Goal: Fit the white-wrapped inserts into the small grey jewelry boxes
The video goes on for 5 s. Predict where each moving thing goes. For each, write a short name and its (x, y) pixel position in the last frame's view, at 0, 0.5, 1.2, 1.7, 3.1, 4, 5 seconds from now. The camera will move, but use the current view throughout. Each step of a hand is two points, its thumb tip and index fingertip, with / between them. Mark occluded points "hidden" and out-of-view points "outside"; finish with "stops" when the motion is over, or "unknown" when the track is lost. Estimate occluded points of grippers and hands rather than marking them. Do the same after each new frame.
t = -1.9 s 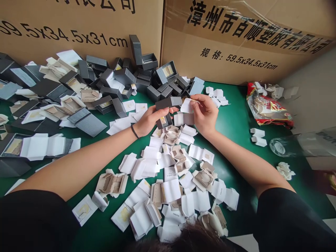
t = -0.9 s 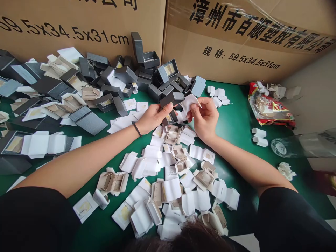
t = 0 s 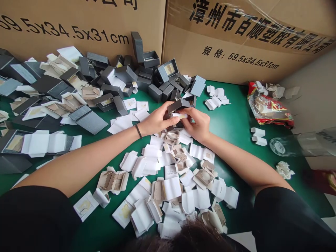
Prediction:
small grey hinged jewelry box: (177, 108) (177, 108) (176, 109) (175, 109) (172, 109) (167, 111) (151, 100)
flat white-wrapped insert: (180, 115) (178, 118) (177, 118) (176, 119) (171, 110) (166, 111) (153, 103)
left hand: (181, 119)/(179, 106) (175, 118)/(177, 109) (177, 122)/(175, 113) (175, 121)/(175, 111) (172, 105)/(170, 110) (167, 107)/(168, 105) (154, 95)/(157, 94)
right hand: (185, 116)/(180, 115) (181, 117)/(177, 115) (181, 117)/(179, 117) (181, 117)/(177, 117) (175, 123)/(169, 119) (184, 119)/(176, 117) (173, 141)/(165, 131)

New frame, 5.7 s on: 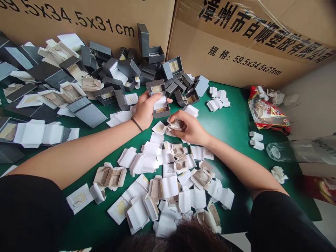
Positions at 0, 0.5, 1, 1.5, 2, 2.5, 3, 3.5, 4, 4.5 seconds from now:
small grey hinged jewelry box: (159, 99) (165, 108) (165, 107) (158, 101) (163, 107) (162, 103) (160, 97) (169, 103) (171, 107) (172, 107)
flat white-wrapped insert: (160, 103) (165, 110) (166, 109) (159, 104) (163, 109) (163, 106) (160, 98) (167, 104) hidden hidden
folded white cardboard insert with flaps: (176, 125) (185, 112) (189, 109) (188, 110) (179, 123) (168, 137) stops
flat white-wrapped insert: hidden hidden hidden hidden (178, 116) (185, 115) (177, 124) (185, 112) (182, 112) (181, 112)
left hand: (161, 95)/(162, 94) (169, 103)/(174, 102) (169, 102)/(170, 102) (160, 95)/(163, 93) (167, 101)/(172, 100) (167, 98)/(169, 98) (162, 96)/(159, 92) (171, 103)/(169, 98) (170, 106)/(171, 107) (172, 106)/(174, 104)
right hand: (173, 131)/(171, 123) (177, 118)/(183, 102) (183, 112)/(190, 103) (181, 115)/(187, 103) (182, 119)/(179, 112) (187, 118)/(181, 117) (178, 125)/(177, 122) (189, 111)/(187, 109) (186, 116)/(187, 113) (184, 115)/(184, 113)

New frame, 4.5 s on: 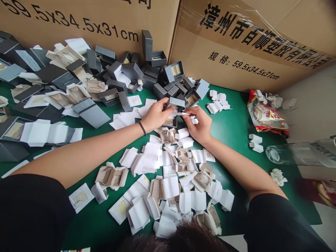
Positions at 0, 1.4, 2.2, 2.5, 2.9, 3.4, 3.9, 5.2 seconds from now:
small grey hinged jewelry box: (174, 109) (178, 110) (180, 111) (179, 110) (179, 111) (179, 112) (180, 113) (170, 108)
flat white-wrapped insert: (182, 114) (181, 113) (180, 113) (179, 112) (179, 114) (180, 114) hidden (169, 99)
left hand: (174, 108)/(175, 106) (174, 116)/(175, 111) (180, 117)/(175, 113) (179, 116)/(175, 112) (180, 117)/(175, 112) (179, 117)/(174, 114) (180, 118)/(174, 116) (172, 99)/(172, 99)
right hand: (186, 117)/(185, 115) (188, 117)/(187, 115) (187, 116)/(186, 116) (186, 116)/(184, 115) (188, 116)/(184, 114) (188, 115)/(184, 113) (189, 114)/(189, 105) (184, 114)/(181, 107)

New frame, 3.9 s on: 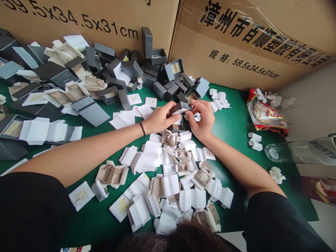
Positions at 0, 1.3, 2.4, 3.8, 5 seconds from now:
small grey hinged jewelry box: (180, 111) (170, 106) (162, 100) (171, 113) (170, 113)
flat white-wrapped insert: hidden (170, 110) (163, 104) (170, 117) (170, 117)
flat white-wrapped insert: hidden (169, 97) (163, 91) (174, 104) (172, 104)
small white insert with flaps: hidden hidden hidden (189, 113) (182, 111)
left hand: (180, 117)/(174, 114) (172, 97)/(172, 98) (164, 95)/(168, 104) (177, 107)/(179, 107) (174, 105)/(176, 105)
right hand: (189, 112)/(189, 104) (184, 112)/(181, 106) (181, 117)/(177, 115) (188, 116)/(185, 109) (181, 116)/(180, 107)

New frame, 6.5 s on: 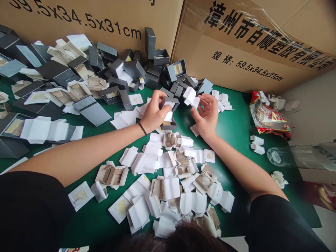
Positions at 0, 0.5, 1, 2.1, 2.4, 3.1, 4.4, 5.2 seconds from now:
small white insert with flaps: (191, 98) (189, 99) (178, 111) (177, 112) (178, 112) (179, 111) (177, 113) (177, 113)
right hand: (192, 109)/(201, 99) (189, 112)/(196, 100) (179, 123)/(181, 109) (177, 125)/(178, 111) (177, 124)/(178, 114) (178, 123)/(179, 114) (180, 122)/(175, 118) (179, 124)/(177, 123)

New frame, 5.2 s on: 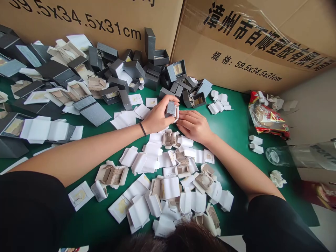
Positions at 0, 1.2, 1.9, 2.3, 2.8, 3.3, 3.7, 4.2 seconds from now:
small grey hinged jewelry box: (171, 109) (174, 112) (173, 111) (175, 110) (175, 110) (177, 111) (180, 108) (188, 101)
small white insert with flaps: (177, 113) (182, 117) (182, 117) (183, 118) (183, 118) (184, 121) (184, 120) (187, 112)
left hand: (171, 119)/(177, 104) (178, 121)/(182, 103) (175, 119)/(181, 93) (177, 119)/(183, 93) (177, 119)/(182, 93) (179, 120)/(183, 94) (185, 116)/(180, 104) (184, 117)/(182, 99)
right hand: (178, 124)/(177, 123) (179, 123)/(180, 111) (180, 120)/(177, 112) (179, 121)/(178, 114) (180, 122)/(178, 116) (180, 122)/(177, 119) (178, 123)/(178, 117) (186, 113)/(186, 112)

